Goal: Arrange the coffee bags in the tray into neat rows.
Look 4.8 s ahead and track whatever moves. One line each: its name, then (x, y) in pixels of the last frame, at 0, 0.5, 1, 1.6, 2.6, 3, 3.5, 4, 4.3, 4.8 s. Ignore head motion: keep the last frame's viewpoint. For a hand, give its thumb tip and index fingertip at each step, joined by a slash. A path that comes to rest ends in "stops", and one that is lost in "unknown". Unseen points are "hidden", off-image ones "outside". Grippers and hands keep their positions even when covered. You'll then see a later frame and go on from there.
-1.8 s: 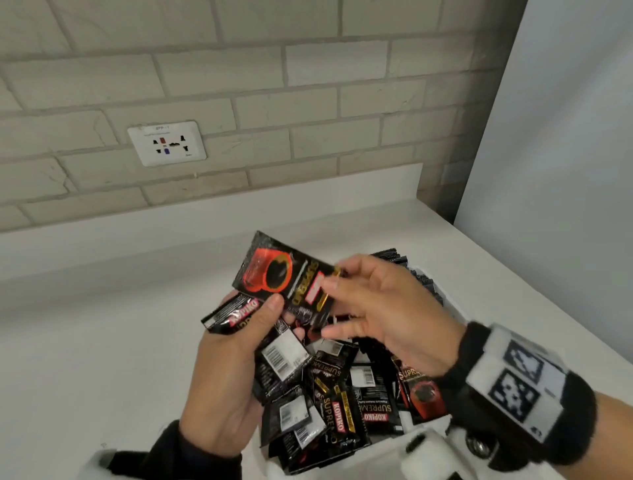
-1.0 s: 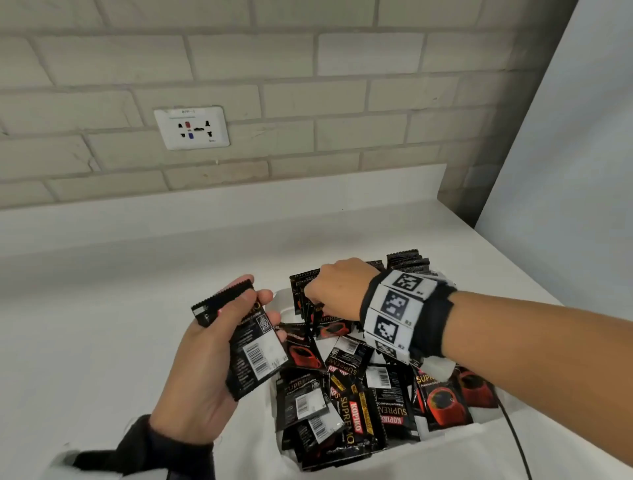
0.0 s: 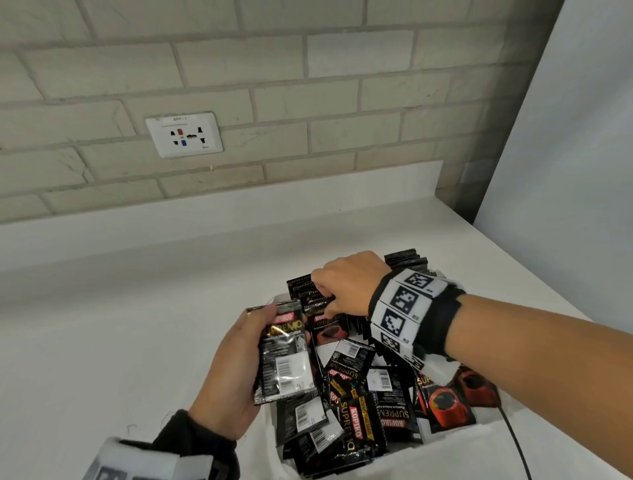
black Kopiko coffee sachet: (283, 354) (322, 339) (332, 328) (416, 418) (329, 313) (330, 309) (326, 309) (327, 311) (335, 301) (369, 294)
handful of black coffee sachets: (299, 359) (299, 359) (299, 359) (300, 366) (312, 372) (322, 375) (319, 376) (297, 360) (286, 340) (340, 251)
left hand: (279, 306)/(300, 310) (322, 301)/(324, 304) (322, 293)/(327, 298) (304, 345)/(305, 333) (303, 343)/(298, 328) (314, 365)/(295, 341) (313, 374)/(300, 354) (298, 351)/(289, 337) (285, 333)/(279, 321) (359, 291)/(358, 258)
right hand: (317, 312)/(324, 291) (327, 298)/(329, 286) (325, 306)/(328, 293) (401, 419)/(381, 409) (322, 315)/(319, 319) (326, 309)/(319, 314) (320, 309)/(316, 313) (320, 310)/(314, 314) (329, 304)/(324, 308) (362, 307)/(371, 281)

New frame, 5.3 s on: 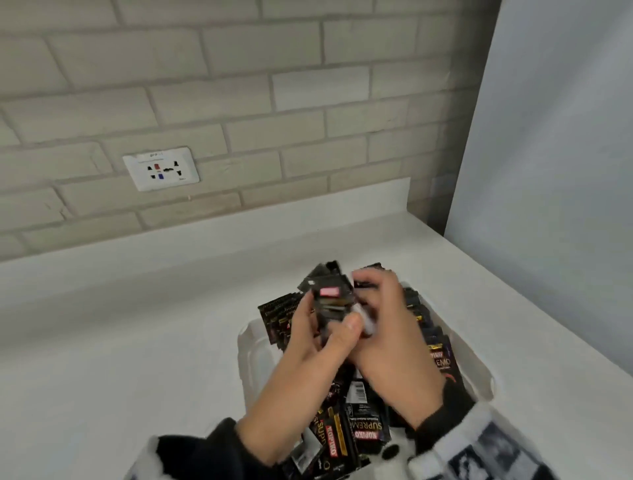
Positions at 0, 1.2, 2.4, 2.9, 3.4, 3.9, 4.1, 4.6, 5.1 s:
black Kopiko coffee sachet: (334, 300) (366, 348) (355, 351) (349, 369) (358, 391) (312, 303) (302, 329) (295, 344) (293, 349)
handful of black coffee sachets: (318, 279) (316, 342) (307, 325) (307, 329) (317, 342) (165, 305) (164, 315) (181, 322) (190, 327)
left hand: (364, 318)/(333, 276) (324, 331)/(341, 335) (356, 366)/(353, 333) (328, 340)/(340, 327) (352, 377)/(336, 343) (195, 300)/(203, 287) (192, 312)/(200, 297) (207, 320)/(213, 305) (218, 328)/(227, 314)
right hand: (326, 324)/(346, 283) (355, 377)/(350, 356) (353, 343)/(363, 297) (333, 367)/(338, 314) (354, 380)/(344, 360) (309, 293)/(297, 278) (300, 306)/(297, 308) (292, 338)/(289, 321) (332, 393)/(286, 350)

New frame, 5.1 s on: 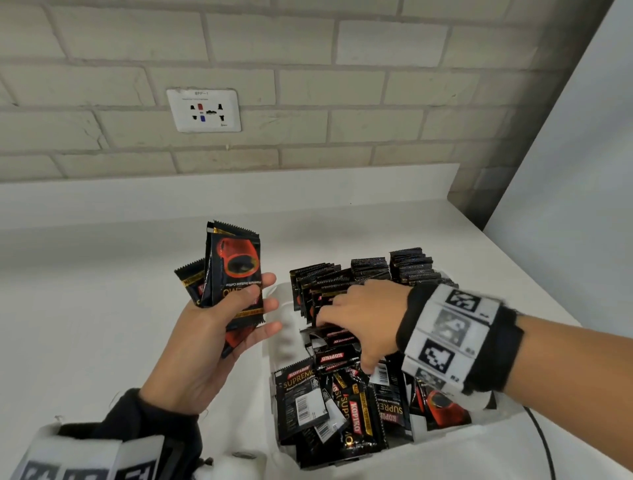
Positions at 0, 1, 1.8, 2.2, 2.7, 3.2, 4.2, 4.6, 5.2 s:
handful of black coffee sachets: (230, 279) (231, 295) (302, 294) (318, 310) (316, 310) (253, 298) (245, 303) (252, 309) (268, 319)
black Kopiko coffee sachet: hidden hidden (349, 310) (461, 274) (380, 329) (375, 276) (327, 333) (327, 338) (327, 338)
left hand: (258, 285)/(269, 272) (248, 286)/(264, 281) (329, 304)/(343, 304) (347, 330)/(354, 316) (370, 357)/(360, 318) (261, 283)/(284, 274) (254, 288)/(276, 280) (268, 298)/(278, 298) (264, 281)/(295, 269)
right hand: (358, 370)/(314, 319) (321, 293)/(306, 279) (337, 319)/(337, 303) (436, 312)/(428, 286) (376, 298)/(384, 303) (368, 256)/(363, 233) (312, 309)/(303, 292) (319, 283)/(312, 264) (352, 270)/(360, 263)

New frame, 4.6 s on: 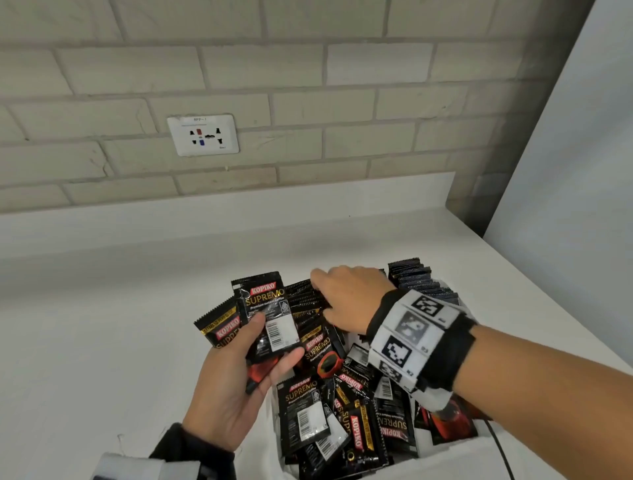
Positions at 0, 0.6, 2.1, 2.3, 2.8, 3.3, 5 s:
handful of black coffee sachets: (252, 327) (268, 336) (319, 352) (320, 346) (321, 348) (317, 340) hidden
row of upright black coffee sachets: (305, 302) (305, 302) (305, 302) (305, 302) (305, 302) (320, 311) (317, 310)
left hand: (266, 315)/(277, 314) (262, 299)/(293, 286) (310, 351)/(315, 323) (312, 348)/(311, 314) (326, 356)/(289, 307) (319, 344)/(293, 308) (330, 346)/(302, 307)
right hand: (318, 298)/(310, 279) (347, 285)/(355, 277) (314, 324)/(309, 322) (323, 317)/(319, 316) (315, 335)/(313, 317) (366, 355)/(343, 351) (337, 333)/(337, 332)

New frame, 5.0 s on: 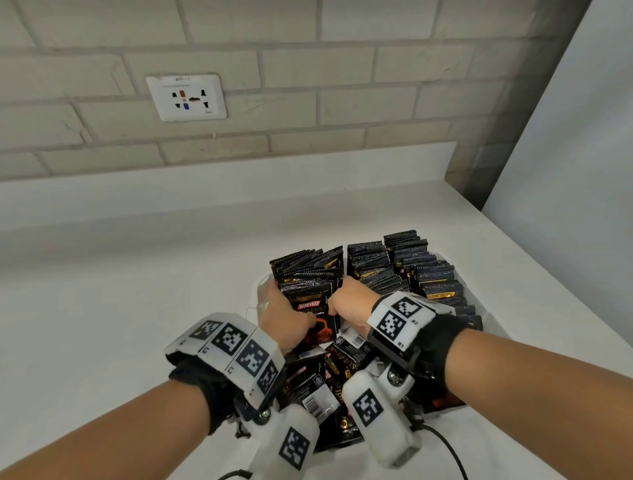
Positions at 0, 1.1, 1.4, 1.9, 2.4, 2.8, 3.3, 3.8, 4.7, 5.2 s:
black coffee sachets with red cup picture: hidden hidden hidden hidden (434, 356) (434, 356) (440, 366) (455, 357) (313, 327) (318, 327)
black Kopiko coffee sachet: hidden hidden hidden hidden hidden hidden hidden hidden (284, 336) (284, 323)
left hand: (322, 318)/(295, 280) (309, 311)/(295, 278) (313, 313)/(294, 277) (324, 315)/(299, 278) (299, 310)/(290, 264) (313, 334)/(331, 306) (343, 369)/(371, 367) (328, 365)/(308, 322) (289, 305)/(275, 296) (278, 307)/(263, 305)
right hand: (330, 306)/(330, 305) (309, 302)/(333, 270) (317, 307)/(332, 272) (324, 307)/(317, 285) (366, 268)/(346, 206) (474, 335)/(452, 326) (424, 346)/(412, 314) (428, 346)/(442, 339) (304, 308)/(292, 302) (311, 309)/(297, 300)

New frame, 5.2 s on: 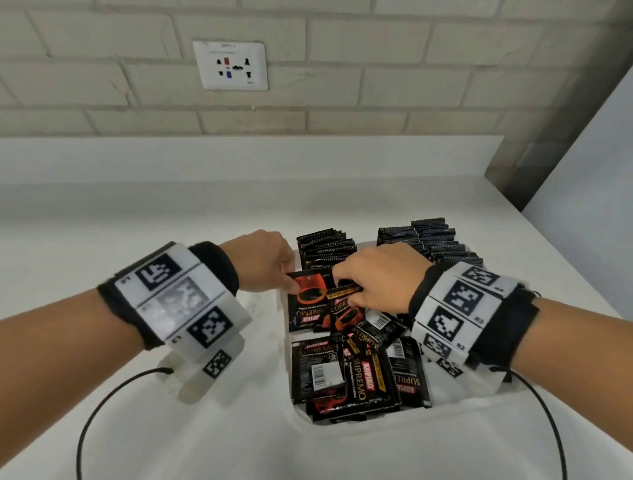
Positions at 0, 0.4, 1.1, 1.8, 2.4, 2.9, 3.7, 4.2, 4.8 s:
black Kopiko coffee sachet: (309, 300) (264, 200) (358, 225) (348, 305) stops
pile of loose black coffee sachets: (356, 373) (356, 373) (356, 373) (356, 373) (356, 373) (356, 373) (350, 375) (351, 376) (339, 373)
left hand: (304, 283)/(290, 280) (248, 181)/(227, 182) (328, 267)/(318, 245) (353, 305)/(337, 223) (344, 313)/(344, 232) stops
right hand: (337, 289)/(324, 280) (332, 286)/(319, 266) (376, 228)/(369, 222) (342, 297)/(348, 285) (386, 304)/(375, 310) (377, 343)/(368, 338) (392, 364)/(376, 355) (354, 316)/(359, 340) (315, 381)/(337, 359)

